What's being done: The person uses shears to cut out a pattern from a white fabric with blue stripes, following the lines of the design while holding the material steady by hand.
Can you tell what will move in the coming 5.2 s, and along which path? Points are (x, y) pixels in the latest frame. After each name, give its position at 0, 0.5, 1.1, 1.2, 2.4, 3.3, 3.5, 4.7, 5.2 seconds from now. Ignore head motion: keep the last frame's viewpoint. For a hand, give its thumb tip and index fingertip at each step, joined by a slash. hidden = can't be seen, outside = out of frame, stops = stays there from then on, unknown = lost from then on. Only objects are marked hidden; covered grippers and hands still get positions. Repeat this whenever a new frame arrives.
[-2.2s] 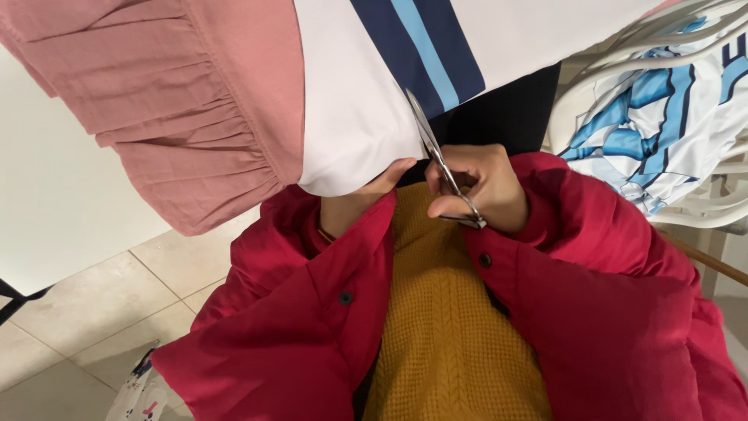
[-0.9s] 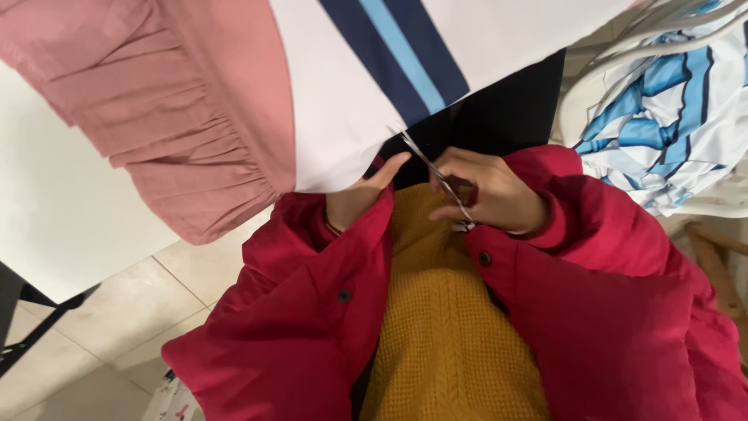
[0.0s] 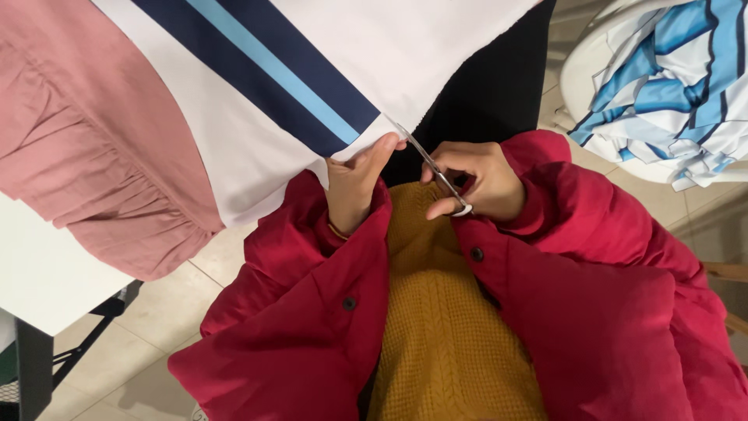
metal shears: (432, 167) (438, 170) (435, 161) (437, 162) (447, 154) (453, 148) (455, 148) (450, 136) (518, 169)
white fabric with blue stripes: (327, 70) (324, 66) (333, 70) (332, 70) (356, 67) (363, 79) (363, 80) (368, 70) (354, 42)
left hand: (392, 141)/(388, 129) (393, 142)/(393, 133) (396, 153)/(400, 143) (396, 153)/(399, 144) (405, 161)/(417, 150) (412, 183)/(418, 162) (416, 186)/(422, 167) (431, 174)/(433, 156) (390, 162)/(392, 145)
right hand: (430, 219)/(430, 181) (429, 218)/(446, 189) (430, 215)/(443, 180) (430, 214)/(444, 180) (438, 210)/(463, 187) (445, 206)/(466, 178) (446, 207)/(470, 180) (443, 195)/(465, 172) (491, 182)/(511, 156)

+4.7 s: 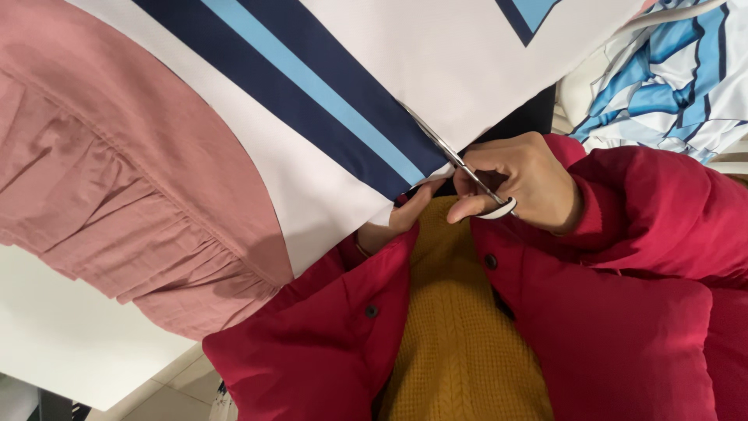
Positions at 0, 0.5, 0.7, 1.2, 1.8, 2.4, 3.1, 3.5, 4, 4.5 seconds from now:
metal shears: (456, 161) (526, 191) (620, 125) (617, 120) (663, 155) (461, 241) (448, 250) (439, 245) stops
white fabric with blue stripes: (368, 88) (354, 67) (350, 68) (429, 88) (455, 112) (411, 138) (402, 170) (398, 168) (397, 168) (393, 172)
left hand: (437, 188)/(438, 170) (396, 183)/(397, 165) (393, 199)/(395, 181) (351, 231)/(371, 214) (369, 281)/(363, 278) (392, 216)/(376, 209) (402, 243)/(398, 236) (404, 246)/(400, 238) (406, 247)/(401, 243) (396, 241)/(386, 231)
right hand: (452, 222)/(472, 195) (499, 205)/(518, 177) (579, 109)/(630, 113) (612, 73)/(637, 96) (663, 130)/(647, 147) (468, 272)/(457, 245) (450, 291)/(444, 258) (438, 286)/(441, 258) (439, 286)/(448, 259) (441, 283)/(452, 259)

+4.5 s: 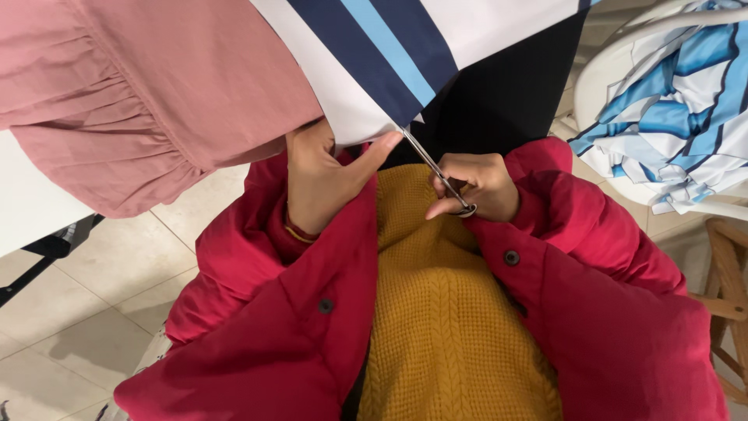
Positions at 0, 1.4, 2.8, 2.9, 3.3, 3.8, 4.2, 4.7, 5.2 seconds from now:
metal shears: (435, 171) (433, 166) (429, 159) (431, 157) (428, 163) (415, 150) (416, 151) (402, 141) (408, 141)
white fabric with blue stripes: (409, 47) (425, 42) (429, 30) (426, 29) (429, 27) (413, 20) (405, 3) outside outside
left hand: (395, 139)/(385, 126) (399, 145)/(393, 140) (394, 140)/(380, 133) (384, 128)/(374, 126) (375, 121)/(369, 136) (367, 119)/(361, 126) (361, 117)/(355, 119) (360, 125)/(360, 121) (362, 130)/(358, 122)
right hand: (428, 217)/(444, 195) (422, 214)/(442, 187) (417, 210)/(440, 184) (418, 210)/(441, 184) (417, 221)/(433, 187) (403, 209)/(426, 176) (401, 209)/(429, 180) (391, 213)/(416, 178) (395, 208)/(427, 176)

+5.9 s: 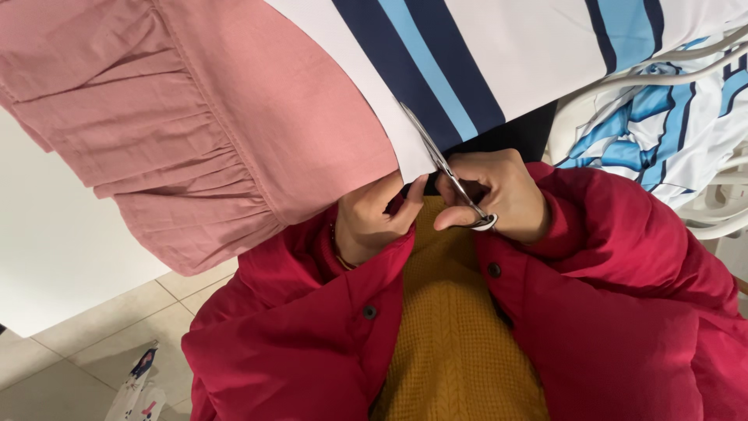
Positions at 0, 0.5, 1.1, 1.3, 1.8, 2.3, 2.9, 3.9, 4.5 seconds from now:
metal shears: (445, 168) (450, 167) (447, 153) (448, 152) (467, 192) (586, 130) (660, 134) (674, 134) (669, 131)
white fabric with blue stripes: (473, 61) (475, 53) (486, 48) (487, 48) (457, 40) (446, 24) (477, 48) (498, 54) (433, 86)
left hand: (423, 177)/(423, 161) (426, 174)/(425, 160) (422, 176)/(424, 164) (422, 175)/(426, 161) (424, 173)/(419, 164) (435, 166)/(425, 153) (437, 160)/(440, 169) (176, 20)/(154, 26) (335, 218)/(331, 211)
right hand: (440, 230)/(458, 203) (440, 225)/(463, 201) (438, 217)/(459, 192) (438, 213)/(462, 189) (453, 226)/(466, 188) (555, 120)/(570, 120) (651, 106)/(668, 102) (646, 121)/(658, 123) (631, 134)/(660, 112)

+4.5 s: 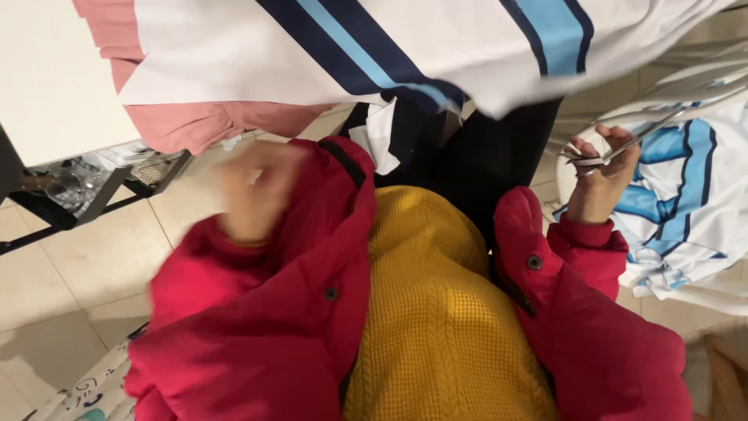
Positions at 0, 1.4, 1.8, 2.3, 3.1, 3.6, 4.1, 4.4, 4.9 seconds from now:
metal shears: (619, 149) (424, 168) (428, 171) (428, 170) (423, 162) stops
white fabric with blue stripes: (403, 47) (376, 65) (372, 65) (372, 65) (370, 60) (366, 53) stops
left hand: (294, 156)/(291, 146) (389, 139)/(389, 139) (391, 139)/(388, 144) (393, 141)/(389, 145) (396, 144)/(398, 145) (388, 132)/(380, 114) (379, 125)/(378, 119) stops
right hand: (586, 148)/(613, 130) (417, 206)/(418, 169) (418, 206)/(424, 175) (417, 205)/(427, 180) (413, 204)/(421, 171) (411, 201)/(425, 175) (408, 201)/(415, 167) (404, 200)/(414, 166) (405, 199)/(420, 172)

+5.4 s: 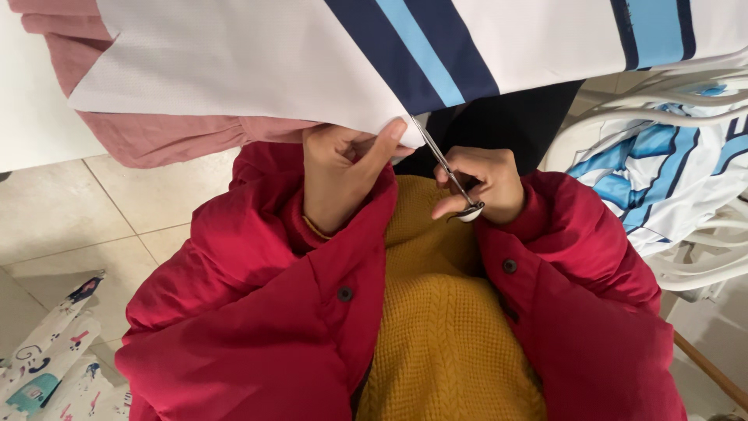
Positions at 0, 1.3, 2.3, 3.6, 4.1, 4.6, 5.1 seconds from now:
metal shears: (446, 167) (456, 165) (466, 163) (459, 149) (598, 133) (573, 151) (678, 175)
white fabric with blue stripes: (415, 54) (426, 53) (451, 50) (464, 46) (382, 32) (444, 27) (524, 31)
left hand: (397, 126)/(402, 128) (422, 144)/(399, 168) (433, 171)/(413, 180) (433, 177)/(421, 170) (433, 158)/(422, 139) (406, 129)/(425, 132) (299, 96)/(292, 82)
right hand: (431, 215)/(445, 182) (439, 218)/(458, 188) (450, 224)/(470, 196) (444, 214)/(461, 180) (597, 107)/(614, 93) (573, 133)/(600, 130) (652, 161)/(679, 155)

